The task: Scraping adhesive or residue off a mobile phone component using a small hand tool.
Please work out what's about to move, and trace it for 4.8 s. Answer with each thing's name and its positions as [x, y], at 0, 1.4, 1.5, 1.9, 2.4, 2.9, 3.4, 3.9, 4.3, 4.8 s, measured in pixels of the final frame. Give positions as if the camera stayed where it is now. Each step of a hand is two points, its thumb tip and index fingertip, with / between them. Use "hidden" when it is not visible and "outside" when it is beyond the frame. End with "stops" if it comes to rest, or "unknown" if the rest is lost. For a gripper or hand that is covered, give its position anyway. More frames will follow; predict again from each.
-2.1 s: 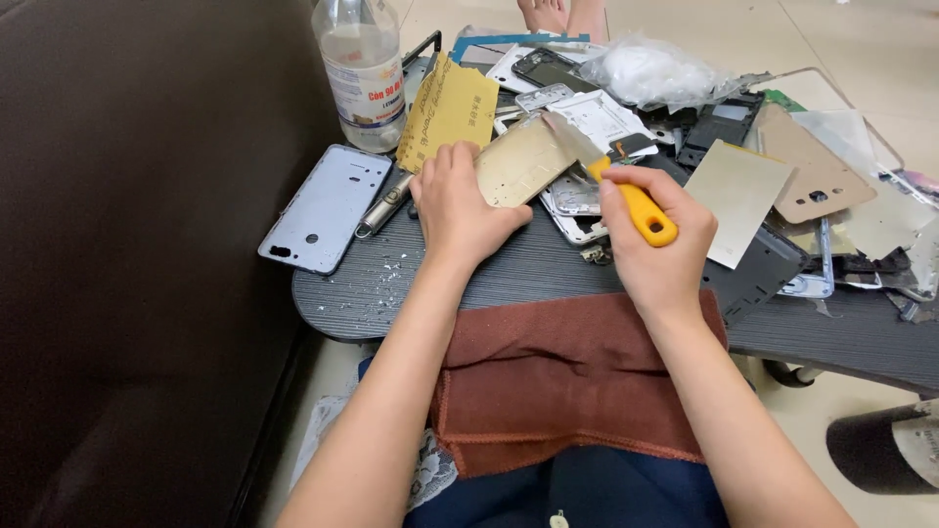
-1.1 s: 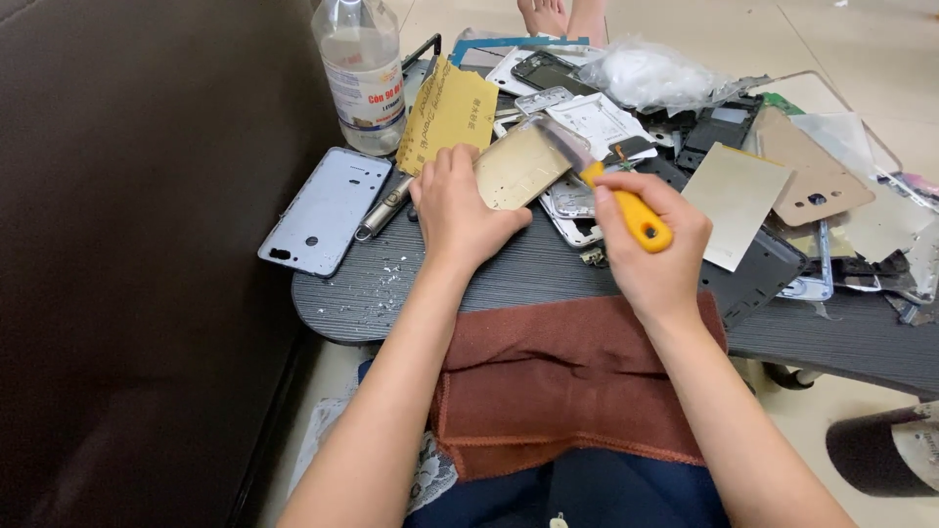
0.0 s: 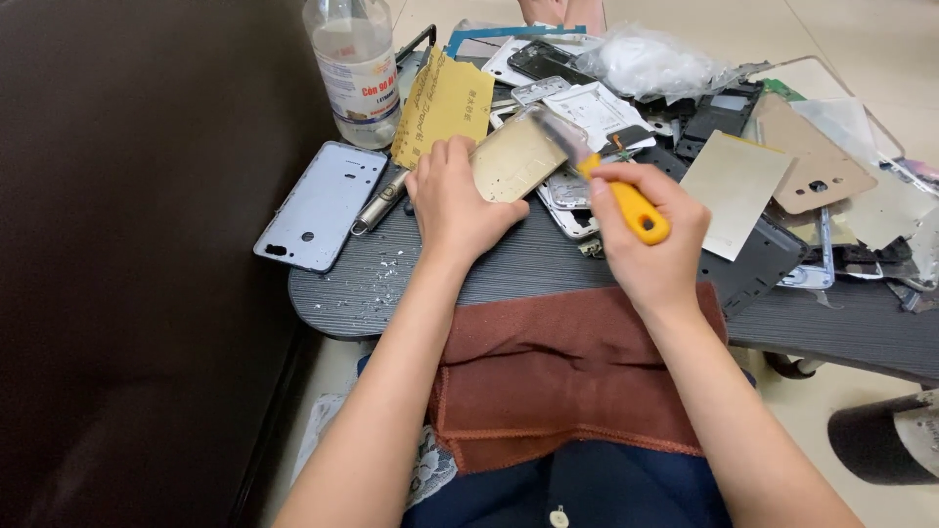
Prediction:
yellow-handled knife: [599, 173] [590, 176] [588, 182] [605, 179] [622, 186] [630, 185] [616, 181] [617, 190] [614, 175] [600, 173]
right hand: [600, 183]/[594, 173] [578, 196]/[586, 173] [577, 196]/[585, 176] [593, 184]/[602, 177] [627, 171]/[629, 181] [641, 168]/[638, 181] [614, 169]/[615, 180] [626, 171]/[619, 185] [614, 171]/[612, 175] [607, 172]/[598, 170]

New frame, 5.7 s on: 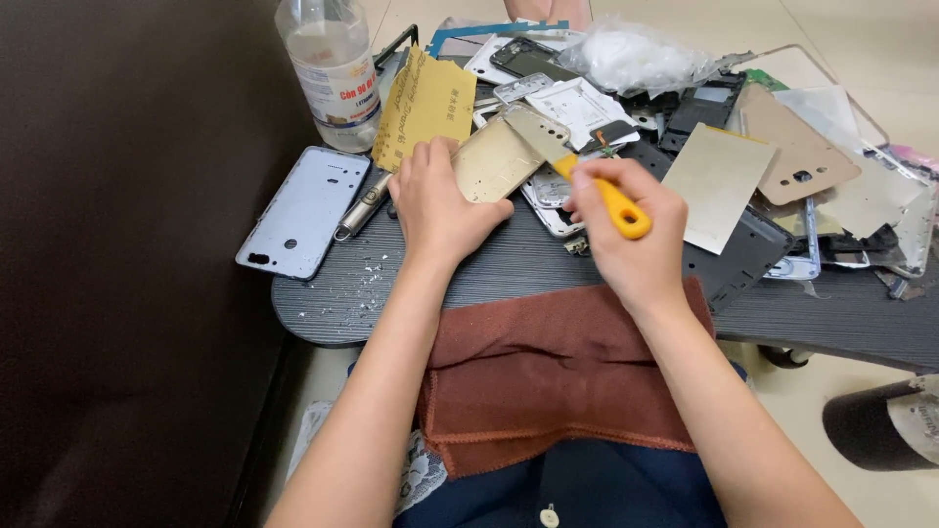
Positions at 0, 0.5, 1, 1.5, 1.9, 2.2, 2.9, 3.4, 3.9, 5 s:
yellow-handled knife: [574, 173] [571, 177] [579, 175] [578, 175] [589, 174] [590, 174] [590, 174] [585, 169] [605, 135] [595, 146]
right hand: [581, 178]/[574, 169] [576, 180]/[568, 171] [586, 178]/[575, 170] [590, 175]/[577, 171] [603, 171]/[587, 166] [603, 171]/[591, 165] [603, 168]/[591, 164] [595, 173]/[591, 156] [616, 135]/[650, 124] [571, 127]/[574, 135]

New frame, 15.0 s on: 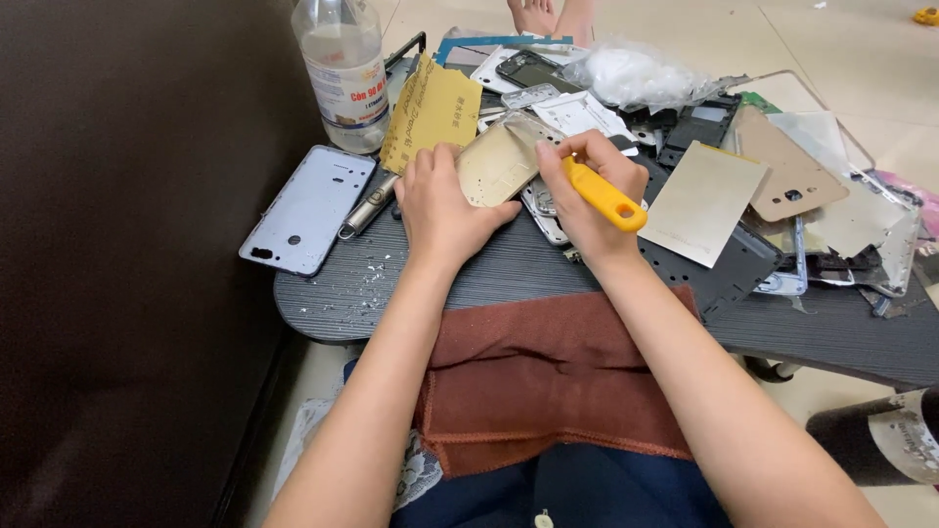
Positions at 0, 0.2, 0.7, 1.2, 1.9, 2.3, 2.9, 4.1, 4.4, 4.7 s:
yellow-handled knife: [574, 172] [573, 170] [580, 171] [597, 160] [574, 168] [577, 170] [577, 172] [588, 166] stops
right hand: [546, 142]/[553, 155] [547, 148]/[553, 156] [569, 150]/[578, 149] [594, 124]/[592, 140] [554, 151]/[559, 154] [569, 132]/[561, 159] [571, 130]/[559, 162] [588, 123]/[569, 148] stops

